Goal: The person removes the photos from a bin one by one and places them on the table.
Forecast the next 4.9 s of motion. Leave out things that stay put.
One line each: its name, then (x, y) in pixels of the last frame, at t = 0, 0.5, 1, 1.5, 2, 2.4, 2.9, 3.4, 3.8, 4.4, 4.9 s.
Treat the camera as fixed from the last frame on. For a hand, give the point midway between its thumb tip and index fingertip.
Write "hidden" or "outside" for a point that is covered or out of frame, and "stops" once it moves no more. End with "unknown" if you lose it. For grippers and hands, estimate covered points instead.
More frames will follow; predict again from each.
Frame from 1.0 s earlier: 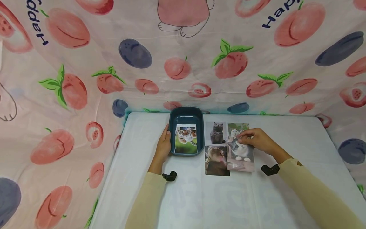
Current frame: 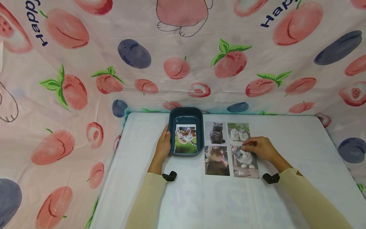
right hand: (242, 146) (243, 143) (245, 141) (222, 128) (193, 119) (182, 123) (180, 128) (181, 130) stops

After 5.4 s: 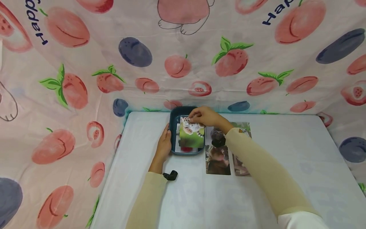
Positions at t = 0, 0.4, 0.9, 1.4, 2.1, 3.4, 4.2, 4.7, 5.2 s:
tiger cub photo: (192, 132) (214, 128) (247, 138) (270, 151) (273, 159) (275, 160) stops
right hand: (190, 120) (213, 114) (245, 124) (265, 138) (268, 146) (269, 148) (268, 145) (245, 130) (207, 119)

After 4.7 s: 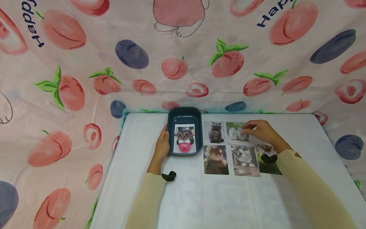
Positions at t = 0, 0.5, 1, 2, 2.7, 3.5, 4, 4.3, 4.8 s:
photo of tabby cat with pink ball: (185, 139) (185, 139) (185, 139) (185, 138) (183, 138) (205, 131) (240, 131) (254, 127) (263, 130)
right hand: (242, 130) (204, 119) (181, 123) (180, 130) (181, 129) (202, 118) (235, 117) (250, 115) (260, 117)

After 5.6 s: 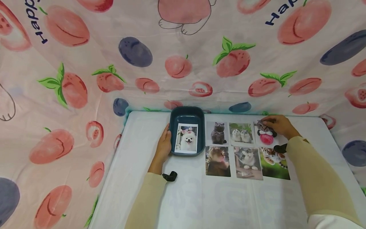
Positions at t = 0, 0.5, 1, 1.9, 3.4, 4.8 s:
white puppy photo: (186, 138) (186, 138) (186, 138) (186, 138) (186, 139) (230, 121)
right hand: (262, 121) (263, 119) (247, 108) (186, 116) (184, 124) (228, 104)

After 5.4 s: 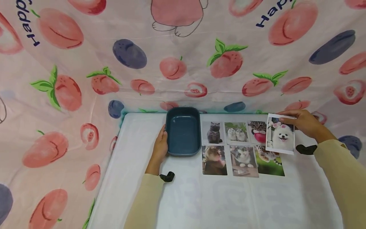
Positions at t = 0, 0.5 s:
white puppy photo: (281, 134) (297, 148)
right hand: (277, 117) (290, 131)

